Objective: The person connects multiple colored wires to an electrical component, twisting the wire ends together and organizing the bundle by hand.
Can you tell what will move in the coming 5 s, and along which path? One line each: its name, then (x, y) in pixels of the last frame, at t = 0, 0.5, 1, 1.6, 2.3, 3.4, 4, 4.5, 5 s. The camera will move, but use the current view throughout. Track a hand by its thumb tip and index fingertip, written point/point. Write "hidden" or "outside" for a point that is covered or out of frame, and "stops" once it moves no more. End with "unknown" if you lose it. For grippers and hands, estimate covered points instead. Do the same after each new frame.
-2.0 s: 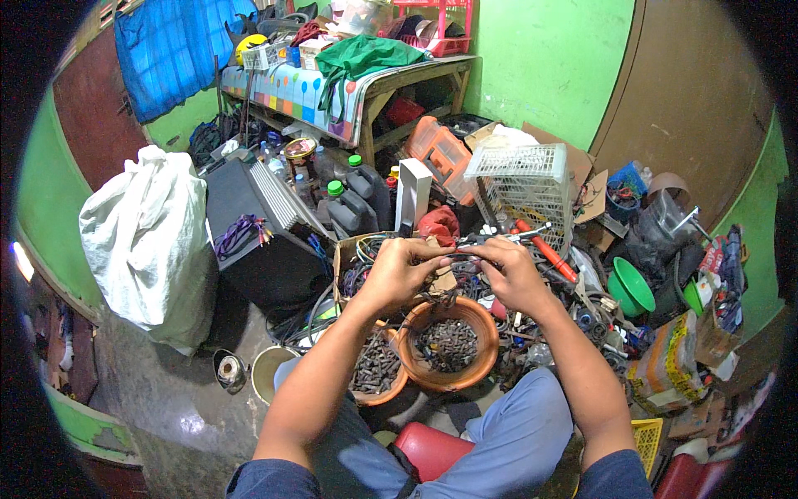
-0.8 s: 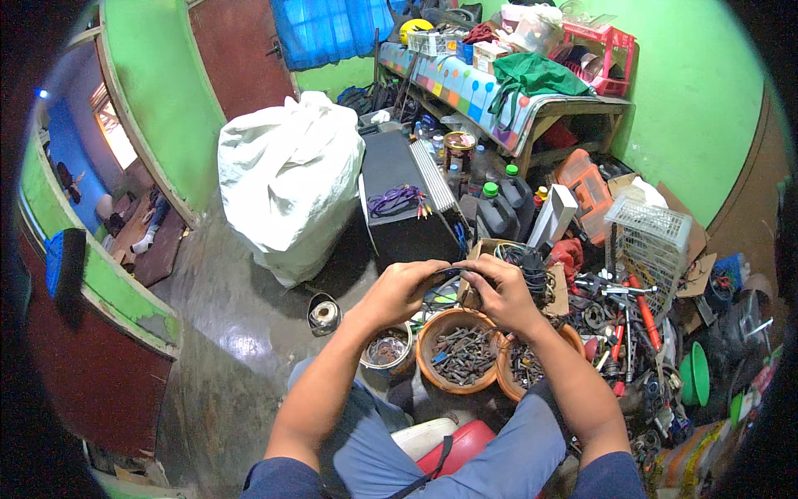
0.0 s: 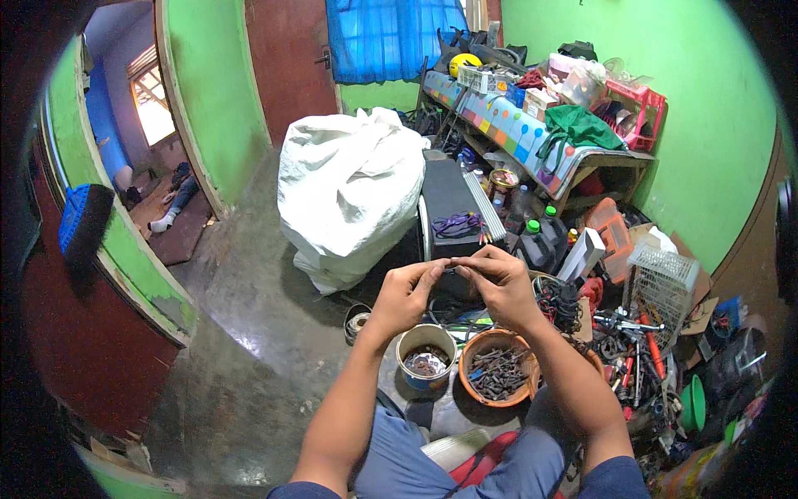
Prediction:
thin black cable: (451, 264) (486, 275) (517, 260) (526, 245) (526, 245) (534, 268) (530, 286) stops
left hand: (440, 270)/(447, 262) (477, 283)/(482, 271) (508, 265)/(507, 262) (507, 246)/(505, 246) (515, 251)/(514, 244) (520, 273)/(520, 264) (528, 281)/(530, 272) (534, 286)/(529, 286) (535, 290)/(529, 294)
right hand: (465, 274)/(459, 260) (501, 284)/(492, 268) (529, 271)/(523, 253) (539, 246)/(533, 248) (531, 251)/(527, 255) (523, 275)/(521, 276) (531, 294)/(536, 293) (544, 291)/(540, 294) (548, 299)/(540, 282)

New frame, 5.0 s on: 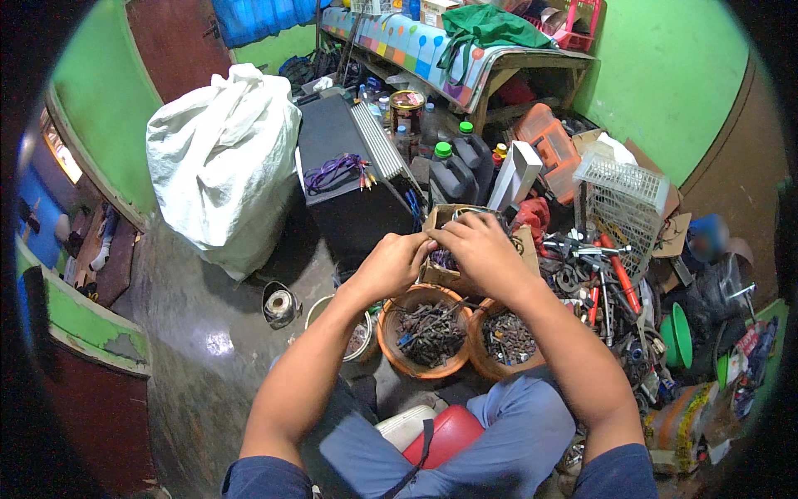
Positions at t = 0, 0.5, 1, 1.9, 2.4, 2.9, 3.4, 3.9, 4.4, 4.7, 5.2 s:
thin black cable: (431, 241) (450, 192) (449, 220) (409, 216) (396, 240) (396, 239) (420, 217) (411, 211) (396, 215) (397, 216) (375, 222)
left hand: (432, 244)/(427, 249) (393, 217)/(372, 231) (401, 246)/(392, 238) (377, 194)/(401, 200) (370, 190)/(390, 193) (371, 189)/(395, 190) (408, 202)/(434, 195) (414, 211)/(427, 193) (385, 195)/(393, 194) (393, 198)/(405, 196) (359, 193)/(368, 186)
right hand: (456, 253)/(439, 232) (522, 180)/(517, 177) (516, 186)/(511, 188) (423, 229)/(421, 229) (406, 253)/(411, 253) (405, 262)/(410, 256) (423, 228)/(425, 247) (435, 221)/(439, 245) (411, 245)/(406, 245) (409, 252)/(410, 236) (418, 261)/(415, 255)

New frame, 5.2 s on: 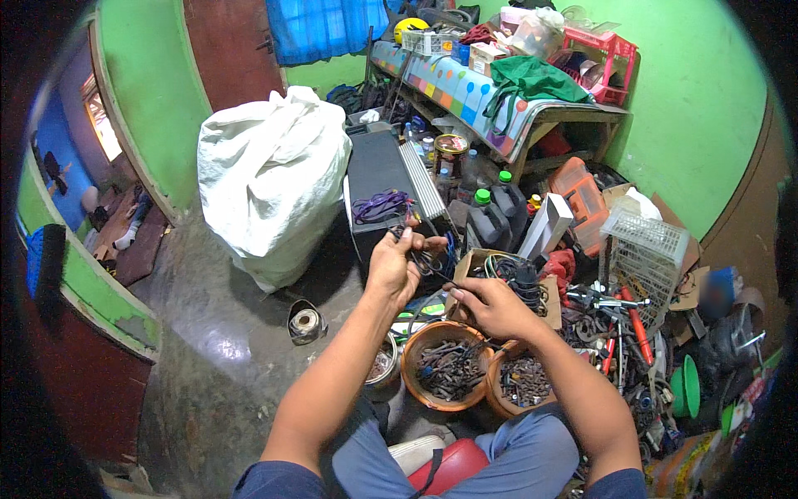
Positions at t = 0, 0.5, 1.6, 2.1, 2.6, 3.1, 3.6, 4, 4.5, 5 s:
thin black cable: (420, 256) (411, 257) (473, 281) (472, 283) (472, 270) (436, 251) (446, 263) (444, 265) (462, 271) (478, 274)
left hand: (409, 227)/(418, 222) (412, 230)/(420, 223) (472, 288)/(481, 288) (475, 281)/(484, 289) (477, 276)/(477, 285) (438, 236)/(442, 252) (449, 247)/(457, 252) (442, 243)/(449, 249) (462, 250)/(471, 276) (478, 271)/(482, 280)
right hand: (456, 296)/(453, 290) (479, 331)/(473, 325) (491, 267)/(500, 268) (493, 265)/(500, 265) (509, 256)/(519, 253) (494, 273)/(489, 275) (457, 290)/(465, 288) (452, 300)/(463, 296) (475, 275)/(474, 247) (491, 265)/(488, 255)

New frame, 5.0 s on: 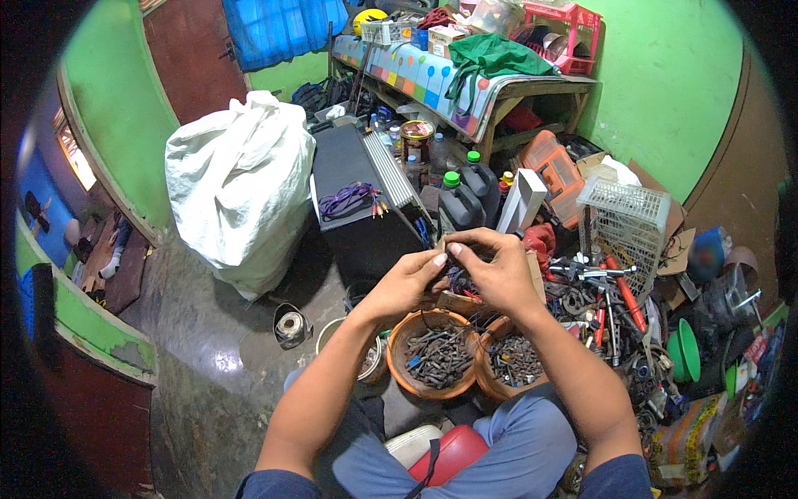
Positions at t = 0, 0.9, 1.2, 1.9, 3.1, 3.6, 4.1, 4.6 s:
thin black cable: (445, 258) (428, 260) (436, 260) (377, 243) (444, 246) (442, 255) (423, 239) (419, 231)
left hand: (444, 255)/(451, 263) (429, 266)/(419, 249) (434, 265)/(432, 260) (360, 217)/(376, 219) (438, 256)/(449, 260) (446, 264)/(448, 271) (416, 246)/(426, 266) (416, 234)/(428, 253)
right hand: (457, 247)/(453, 237) (454, 277)/(441, 256) (460, 273)/(457, 258) (447, 283)/(444, 275) (464, 253)/(468, 245) (462, 263)/(469, 253) (470, 252)/(472, 240) (453, 256)/(441, 259)

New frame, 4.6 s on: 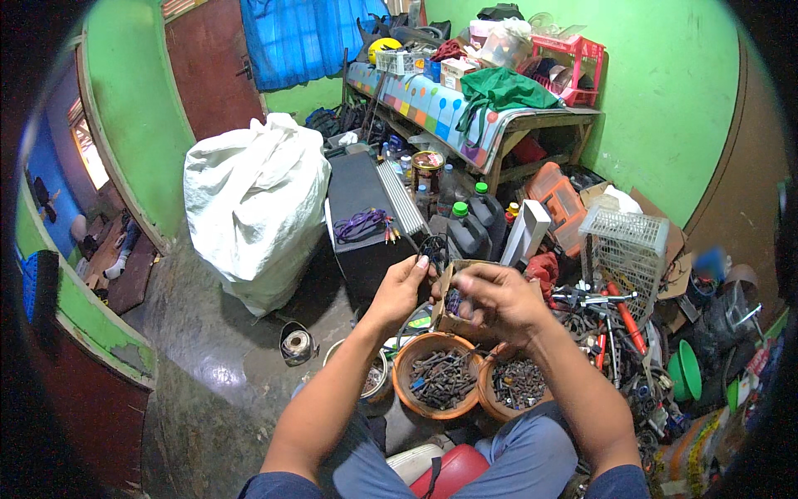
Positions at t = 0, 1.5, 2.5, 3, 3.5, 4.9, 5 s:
thin black cable: (431, 256) (364, 229) (348, 258) (415, 268) (437, 272) (412, 260) (413, 262)
left hand: (429, 258)/(438, 276) (360, 225)/(373, 235) (344, 243)/(355, 252) (411, 264)/(425, 275) (434, 281)/(446, 290) (403, 260)/(413, 284) (410, 258)/(419, 277)
right hand: (463, 278)/(451, 281) (437, 320)/(436, 312) (374, 306)/(373, 311) (440, 283)/(439, 276) (448, 283)/(459, 275) (456, 277)/(454, 267) (442, 287)/(438, 284)

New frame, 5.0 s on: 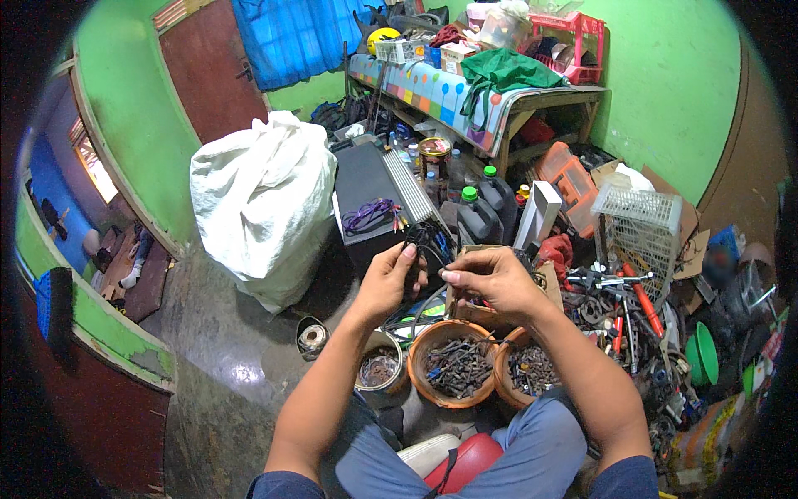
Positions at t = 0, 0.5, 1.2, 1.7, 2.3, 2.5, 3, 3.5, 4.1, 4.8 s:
thin black cable: (419, 249) (437, 254) (445, 262) (447, 286) (451, 290) (444, 272) (399, 263) (389, 264) (439, 257) (440, 260)
left hand: (416, 246)/(427, 265) (430, 254)/(440, 271) (443, 268)/(446, 291) (447, 288)/(447, 304) (448, 292)/(436, 317) (441, 270)/(436, 296) (381, 239)/(396, 247) (374, 241)/(390, 247) (440, 261)/(448, 275) (442, 266)/(446, 283)
right hand: (450, 275)/(446, 272) (455, 265)/(459, 260) (462, 270)/(454, 233) (466, 292)/(453, 277) (458, 295)/(461, 284) (451, 278)/(449, 253) (436, 321)/(443, 320) (438, 324)/(429, 313) (449, 298)/(454, 280) (467, 284)/(472, 266)

